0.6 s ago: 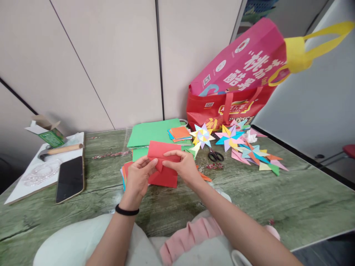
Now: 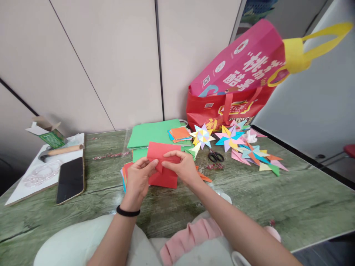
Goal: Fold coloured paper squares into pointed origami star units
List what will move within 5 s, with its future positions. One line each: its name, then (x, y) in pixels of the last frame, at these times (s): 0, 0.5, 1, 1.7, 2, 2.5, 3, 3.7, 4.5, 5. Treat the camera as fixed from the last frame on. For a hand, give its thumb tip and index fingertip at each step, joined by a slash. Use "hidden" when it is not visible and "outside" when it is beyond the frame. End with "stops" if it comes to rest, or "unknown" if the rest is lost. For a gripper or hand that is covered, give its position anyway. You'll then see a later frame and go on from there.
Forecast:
left hand: (160, 161)/(155, 161) (156, 159)/(153, 156) (155, 159)/(153, 156) (156, 159)/(153, 159) (156, 159)/(153, 159) (153, 158)/(150, 158) (157, 159)/(155, 164) (164, 162)/(159, 170) (170, 165)/(162, 169) (163, 160)/(162, 166)
right hand: (163, 163)/(164, 157) (165, 160)/(166, 156) (165, 160)/(166, 156) (165, 160)/(166, 156) (166, 160)/(166, 156) (165, 160)/(166, 156) (164, 161)/(165, 157) (165, 159)/(167, 156) (167, 156)/(170, 153) (165, 158)/(167, 154)

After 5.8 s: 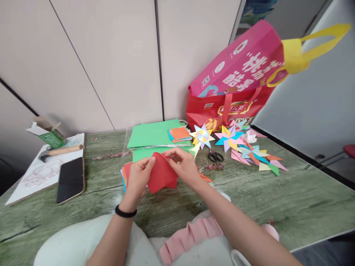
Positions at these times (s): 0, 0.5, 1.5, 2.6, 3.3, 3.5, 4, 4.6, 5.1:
left hand: (159, 159)/(161, 161) (157, 159)/(159, 161) (157, 160)/(159, 162) (164, 164)/(164, 164) (165, 163)/(164, 164) (164, 162)/(164, 164) (166, 165)/(164, 164) stops
right hand: (168, 159)/(165, 157) (164, 158)/(165, 157) (163, 167)/(164, 163) (164, 163)/(163, 160) (163, 165)/(167, 159) stops

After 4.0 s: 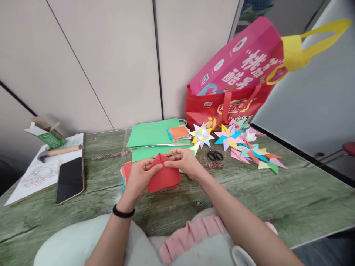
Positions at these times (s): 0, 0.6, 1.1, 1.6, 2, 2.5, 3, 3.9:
red origami paper square: (163, 174) (162, 175) (163, 175) (164, 179) (165, 180) (165, 181) (164, 177) (163, 182)
left hand: (165, 164)/(163, 163) (165, 165)/(163, 164) (166, 166)/(162, 164) (168, 172)/(165, 171) (168, 171)/(165, 170) (169, 172)/(166, 170) (166, 167)/(163, 164) (161, 162)/(159, 165)
right hand: (163, 164)/(167, 156) (162, 165)/(167, 158) (162, 165)/(166, 159) (163, 162)/(163, 164) (162, 160)/(164, 164) (163, 158)/(166, 162) (162, 157)/(166, 163) (164, 164)/(164, 168)

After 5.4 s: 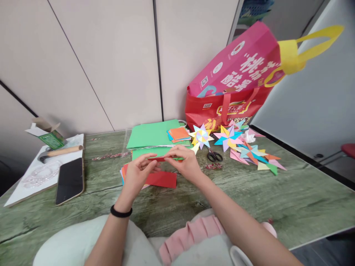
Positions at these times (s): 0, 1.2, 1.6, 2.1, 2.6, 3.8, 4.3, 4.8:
red origami paper square: (164, 159) (162, 147) (162, 147) (163, 147) (163, 147) (167, 147) (166, 149) (164, 149)
left hand: (159, 162)/(157, 156) (159, 160)/(156, 151) (157, 159)/(156, 152) (156, 158)/(152, 146) (157, 158)/(157, 155) (157, 161)/(162, 155) (160, 163)/(160, 156) (159, 161)/(160, 160)
right hand: (166, 158)/(164, 158) (165, 156)/(167, 155) (165, 155)/(169, 155) (167, 155)/(176, 147) (166, 155)/(169, 145) (166, 157)/(171, 147) (165, 158)/(169, 149) (164, 159)/(170, 154)

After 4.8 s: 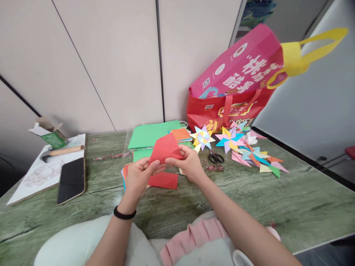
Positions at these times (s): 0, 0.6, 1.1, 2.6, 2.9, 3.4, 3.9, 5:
red origami paper square: (166, 150) (167, 151) (163, 150) (174, 166) (174, 171) (166, 170) (163, 172) (167, 178)
left hand: (161, 162)/(162, 160) (161, 162)/(162, 161) (160, 160)/(158, 160) (166, 168)/(169, 163) (163, 165)/(163, 156) (164, 162)/(166, 165) (164, 162)/(166, 162) (168, 168)/(169, 174)
right hand: (166, 160)/(171, 155) (163, 163)/(174, 142) (168, 161)/(172, 144) (172, 156)/(172, 153) (172, 158)/(172, 154) (169, 158)/(171, 157) (164, 163)/(166, 162) (167, 158)/(164, 162)

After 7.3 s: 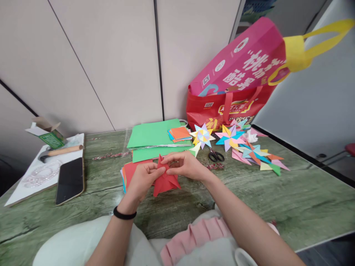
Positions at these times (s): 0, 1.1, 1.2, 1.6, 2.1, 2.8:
left hand: (168, 168)/(163, 174) (173, 174)/(167, 180) (173, 174)/(168, 179) (174, 173)/(170, 179) (171, 170)/(167, 176) (170, 167)/(165, 176)
right hand: (167, 174)/(162, 165) (166, 161)/(167, 162) (167, 159)/(167, 163) (166, 157)/(169, 163) (165, 156)/(169, 165) (164, 157)/(165, 164)

